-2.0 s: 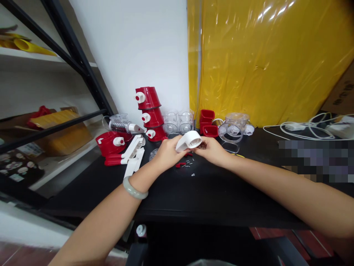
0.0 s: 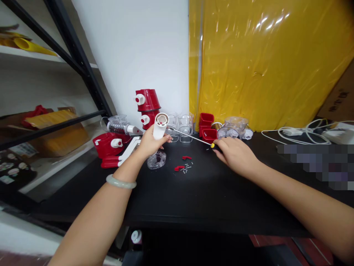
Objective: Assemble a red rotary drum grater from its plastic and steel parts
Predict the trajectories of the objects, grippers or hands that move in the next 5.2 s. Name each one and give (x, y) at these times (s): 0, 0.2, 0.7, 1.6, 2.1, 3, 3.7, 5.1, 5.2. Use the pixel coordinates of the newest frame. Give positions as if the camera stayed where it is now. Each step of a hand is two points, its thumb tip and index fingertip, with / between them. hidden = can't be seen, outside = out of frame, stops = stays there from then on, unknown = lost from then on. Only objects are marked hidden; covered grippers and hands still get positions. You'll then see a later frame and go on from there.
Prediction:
black and yellow screwdriver: (209, 145) (212, 139) (218, 136) (218, 137) (217, 138) (218, 133) (217, 135) (215, 128) (215, 128)
left hand: (172, 137)/(167, 129) (171, 137)/(167, 129) (170, 139)/(166, 131) (171, 139)/(168, 132) (172, 139)/(168, 132) (162, 129)/(160, 130) (165, 132)/(162, 134) stops
right hand: (216, 150)/(215, 145) (222, 144)/(217, 136) (230, 140)/(223, 132) (229, 141)/(223, 133) (229, 141)/(222, 134) (229, 143)/(229, 133) (228, 144)/(227, 136) (238, 132)/(237, 129) (241, 132)/(238, 129)

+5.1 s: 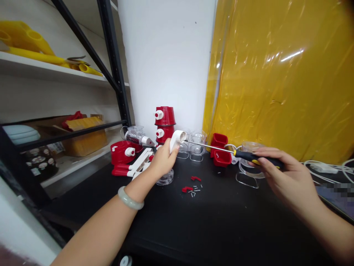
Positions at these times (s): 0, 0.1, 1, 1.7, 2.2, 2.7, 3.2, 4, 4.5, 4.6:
right hand: (259, 160)/(257, 157) (262, 160)/(259, 156) (265, 157)/(262, 149) (261, 157)/(255, 154) (266, 161)/(261, 153) (266, 164)/(275, 152) (262, 164)/(270, 151) (262, 164)/(267, 151) (257, 167)/(263, 153) (256, 165)/(259, 156)

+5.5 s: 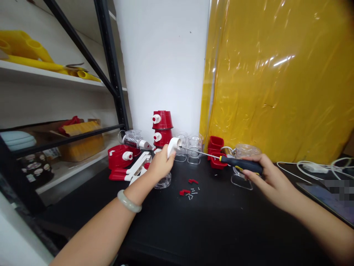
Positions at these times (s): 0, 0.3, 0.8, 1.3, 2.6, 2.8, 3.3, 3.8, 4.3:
right hand: (244, 170)/(244, 161) (246, 163)/(243, 164) (249, 160)/(251, 168) (248, 163)/(254, 170) (244, 163)/(246, 173) (246, 161)/(248, 155) (245, 159)/(248, 171) (243, 168)/(245, 163) (244, 169)/(247, 158)

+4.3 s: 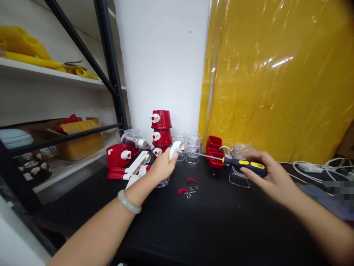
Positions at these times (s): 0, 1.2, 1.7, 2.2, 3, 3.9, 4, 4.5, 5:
white plastic crank handle: (175, 149) (226, 169) (231, 173) (188, 154) (180, 153) (179, 153) (179, 152) (174, 146) (184, 155)
black and yellow screwdriver: (223, 160) (280, 167) (282, 165) (272, 159) (256, 160) (253, 160) (253, 160) (273, 155) (260, 156)
left hand: (176, 156)/(175, 155) (218, 173)/(220, 170) (218, 174)/(222, 173) (201, 170)/(195, 166) (195, 166)/(189, 160) (194, 166)/(188, 159) (194, 166)/(188, 159) (186, 153)/(180, 151) (190, 157)/(187, 160)
right hand: (241, 168)/(244, 157) (299, 146)/(301, 154) (302, 145)/(305, 151) (308, 141)/(302, 151) (293, 147)/(286, 156) (288, 147)/(284, 154) (287, 148)/(284, 153) (321, 146)/(313, 151) (313, 154)/(298, 158)

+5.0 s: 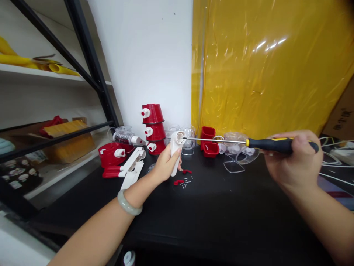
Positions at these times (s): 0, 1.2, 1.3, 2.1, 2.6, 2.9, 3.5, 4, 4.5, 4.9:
white plastic crank handle: (176, 149) (174, 143) (173, 142) stops
black and yellow screwdriver: (247, 143) (235, 141) (232, 140) (225, 144) (222, 143) stops
left hand: (181, 150)/(179, 153) (179, 149)/(176, 153) (177, 148)/(175, 151) (174, 147)/(172, 149) stops
right hand: (294, 137)/(281, 142) (267, 141)/(272, 135) (267, 139)/(265, 135) (254, 144)/(251, 140) (256, 142)/(253, 136) (252, 142)/(248, 139) (248, 148)/(258, 136) (244, 142)/(246, 141) (247, 140)/(248, 143) (249, 142)/(249, 140)

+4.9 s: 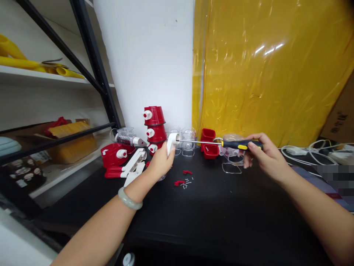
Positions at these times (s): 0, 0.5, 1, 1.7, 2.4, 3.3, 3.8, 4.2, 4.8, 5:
left hand: (174, 149)/(173, 151) (176, 151)/(174, 152) (175, 151)/(173, 152) (172, 148)/(170, 149) (169, 146)/(167, 146) stops
right hand: (248, 143)/(248, 142) (253, 142)/(254, 142) (250, 143)/(251, 142) (249, 145)/(250, 141) (237, 152)/(240, 149) (244, 144)/(245, 139) (244, 144)/(246, 149) (234, 155)/(238, 148) (239, 152)/(244, 142) (237, 152)/(240, 146)

